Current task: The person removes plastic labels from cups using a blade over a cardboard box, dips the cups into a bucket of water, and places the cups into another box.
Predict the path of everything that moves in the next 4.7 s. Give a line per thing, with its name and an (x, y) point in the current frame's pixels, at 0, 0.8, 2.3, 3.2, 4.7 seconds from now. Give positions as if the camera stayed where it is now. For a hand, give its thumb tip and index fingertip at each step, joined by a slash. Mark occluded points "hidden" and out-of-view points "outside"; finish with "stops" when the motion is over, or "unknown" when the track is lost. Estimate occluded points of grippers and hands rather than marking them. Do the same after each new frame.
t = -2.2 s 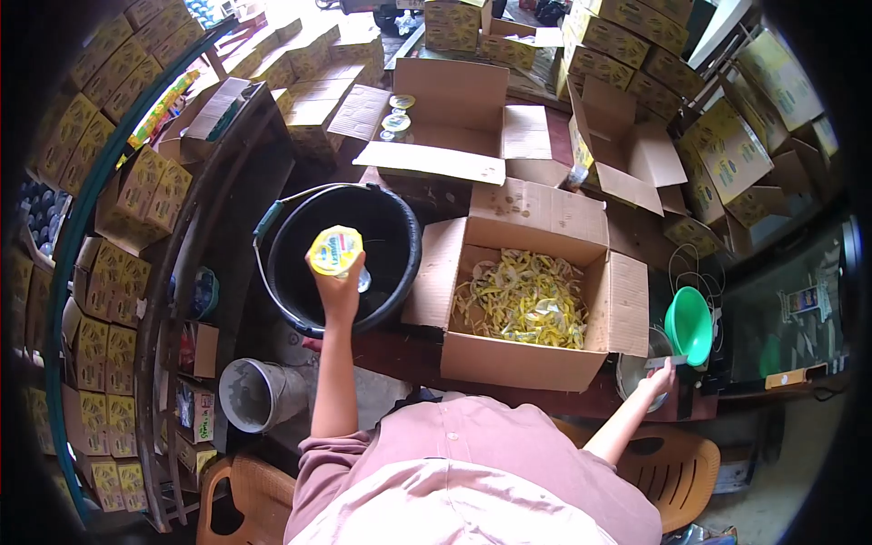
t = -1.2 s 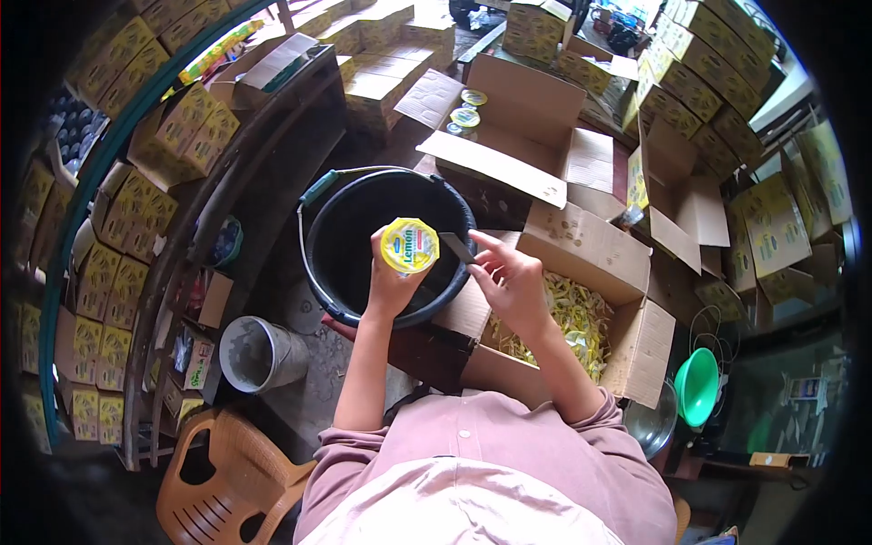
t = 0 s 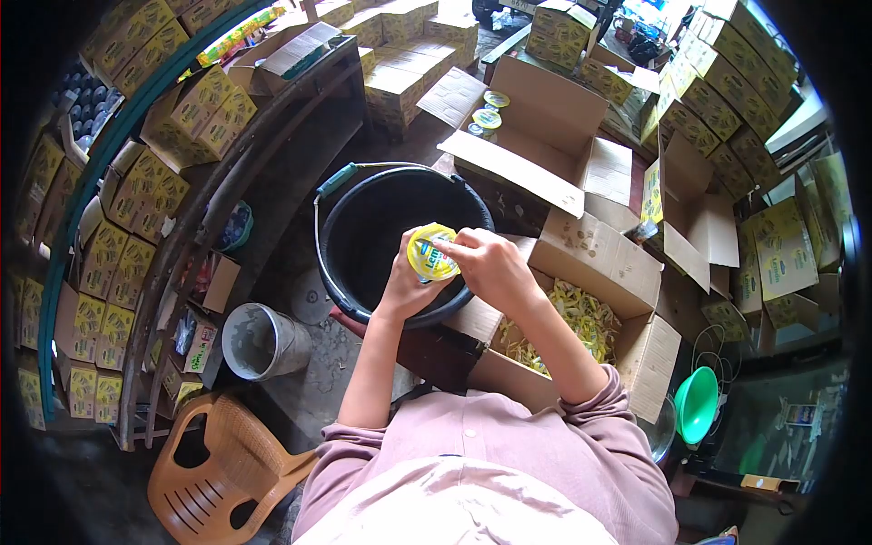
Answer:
clear plastic cup with yellow rim: hidden (433, 252) (421, 247) (423, 248) (368, 234)
flat metal blade: (443, 247) (449, 253) (424, 242) (431, 250) (571, 387)
right hand: (461, 258)/(436, 244) (481, 261)/(455, 256) (442, 254)/(430, 239) (462, 268)/(445, 259) (568, 393)/(577, 376)

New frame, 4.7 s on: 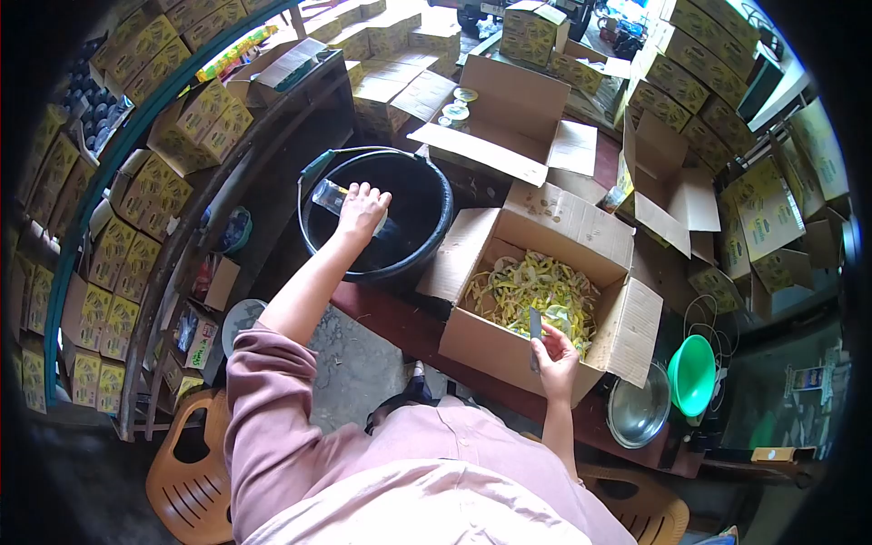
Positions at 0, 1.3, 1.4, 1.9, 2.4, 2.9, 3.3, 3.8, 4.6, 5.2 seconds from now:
clear plastic cup with yellow rim: (341, 203) (347, 246) (347, 250) (347, 245) (358, 254) (359, 210) (414, 210) (561, 282) (581, 260) (581, 269)
flat metal blade: (535, 335) (533, 331) (535, 332) (530, 328) (537, 321) (559, 330) (597, 340) (599, 298) (604, 272) (609, 275)
left hand: (375, 209)/(382, 200) (347, 268)/(343, 245) (344, 270)/(337, 248) (347, 265)/(341, 240) (354, 268)/(350, 247) (363, 226)/(352, 194) (421, 207)/(408, 188) (557, 306)/(563, 264) (573, 283)/(582, 237) (582, 294)/(580, 249)
right hand: (533, 341)/(541, 324) (531, 339)/(544, 322) (531, 342)/(544, 324) (528, 336)/(541, 318) (534, 327)/(548, 311) (556, 340)/(573, 321) (592, 354)/(606, 335) (619, 314)/(620, 301) (618, 293)/(618, 278) (615, 290)/(626, 259)

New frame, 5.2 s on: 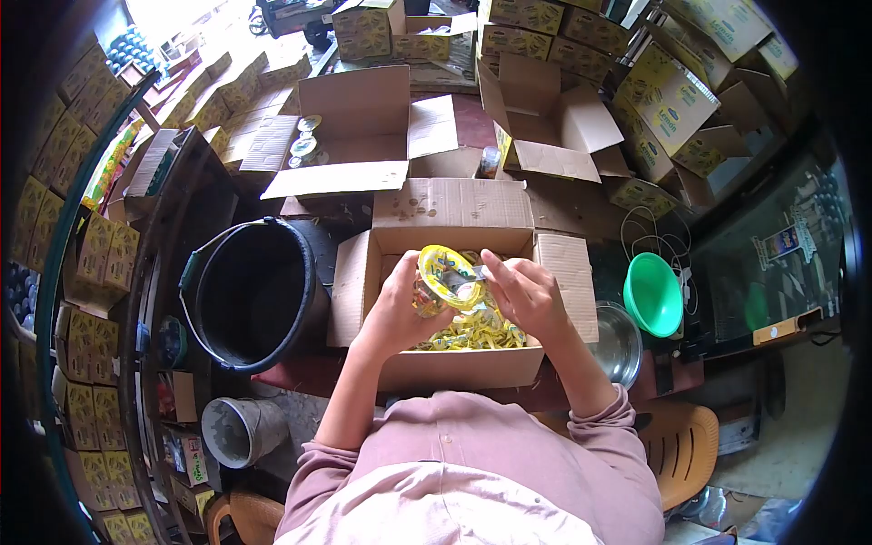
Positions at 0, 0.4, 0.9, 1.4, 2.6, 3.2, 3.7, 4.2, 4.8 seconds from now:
clear plastic cup with yellow rim: (443, 281) (453, 287) (446, 320) (451, 293) (465, 319) (447, 314) (440, 277) (438, 274) (448, 289)
flat metal blade: (477, 274) (484, 266) (474, 273) (485, 261) (486, 272) (494, 246) (501, 256) (508, 264) (489, 273)
left hand: (455, 307)/(431, 260) (463, 318)/(453, 264) (434, 326)/(481, 320) (447, 282)/(464, 261) (463, 358)/(485, 329) (428, 334)/(485, 318) (442, 302)/(442, 257) (451, 304)/(434, 249) (474, 316)/(446, 260)
right hand: (496, 284)/(486, 250) (504, 274)/(497, 242) (483, 287)/(479, 255) (498, 275)/(487, 259) (500, 286)/(493, 257) (512, 252)/(507, 242) (542, 298)/(528, 266) (507, 282)/(511, 264) (491, 288)/(494, 272)

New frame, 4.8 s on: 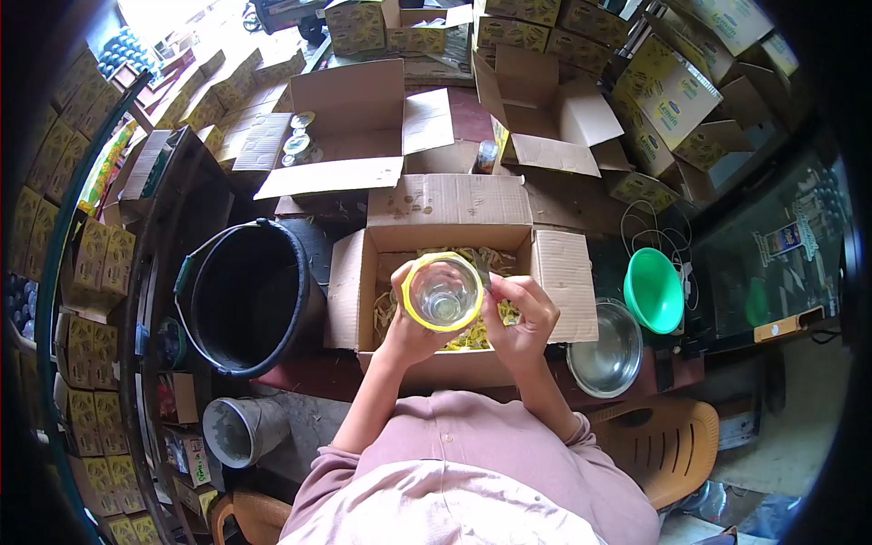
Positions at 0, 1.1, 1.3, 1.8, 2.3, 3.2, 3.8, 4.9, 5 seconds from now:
left hand: (470, 320)/(440, 264) (466, 327)/(449, 271) (466, 325)/(447, 268) (469, 330)/(460, 275) (475, 325)/(444, 270) (469, 327)/(461, 274) (460, 340)/(465, 284) (468, 317)/(443, 269) (473, 320)/(445, 268)

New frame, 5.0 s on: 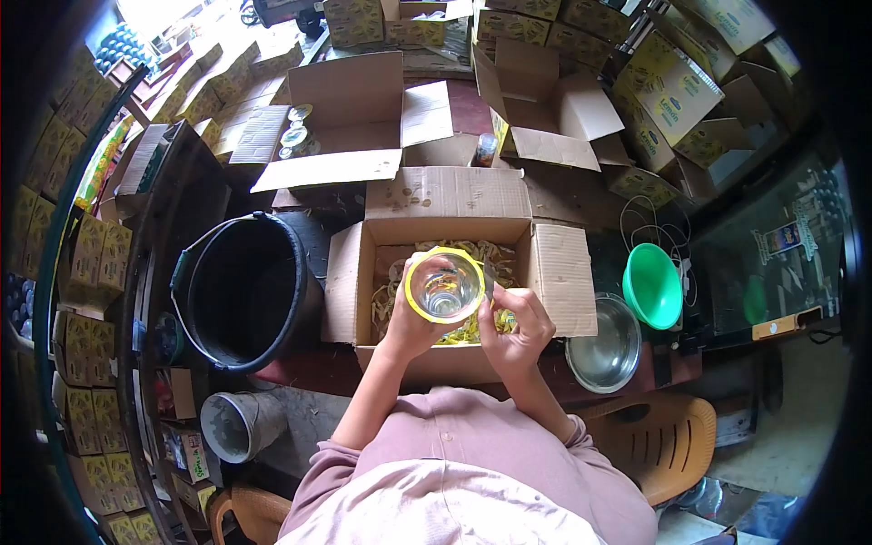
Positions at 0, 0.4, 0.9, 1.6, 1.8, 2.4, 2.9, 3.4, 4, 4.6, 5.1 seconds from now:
flat metal blade: (489, 278) (497, 267) (482, 278) (498, 262) (496, 269) (499, 271) (497, 263) (490, 272) (491, 274) (486, 265) (490, 278)

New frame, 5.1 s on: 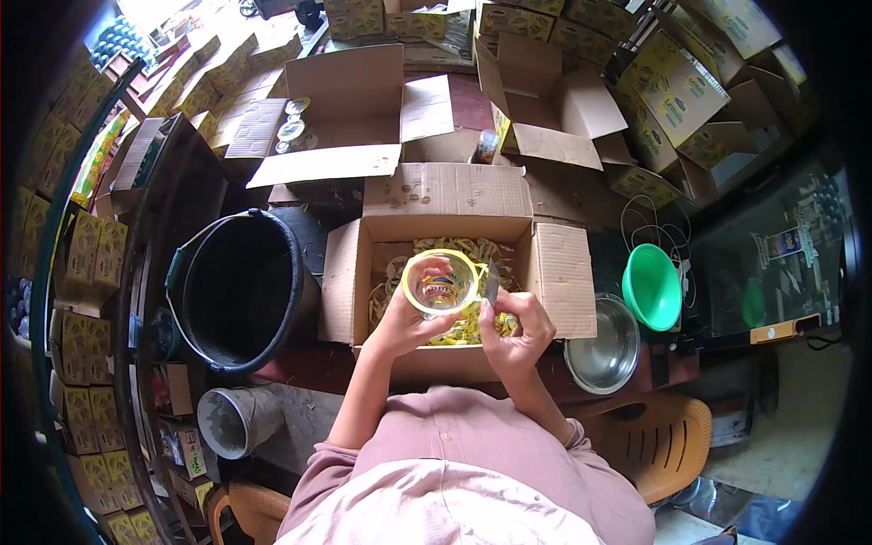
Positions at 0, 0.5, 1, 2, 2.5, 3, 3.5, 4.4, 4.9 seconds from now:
clear plastic cup with yellow rim: (440, 283) (448, 289) (450, 292) (457, 303) (454, 301) (453, 298) (450, 284) (452, 294) (456, 302)
left hand: (458, 316)/(443, 261) (465, 323)/(452, 268) (465, 317)/(450, 261) (461, 334)/(458, 278) (472, 334)/(462, 280) (472, 330)/(456, 268) (475, 316)/(448, 261) (469, 327)/(456, 270) (468, 334)/(463, 281)

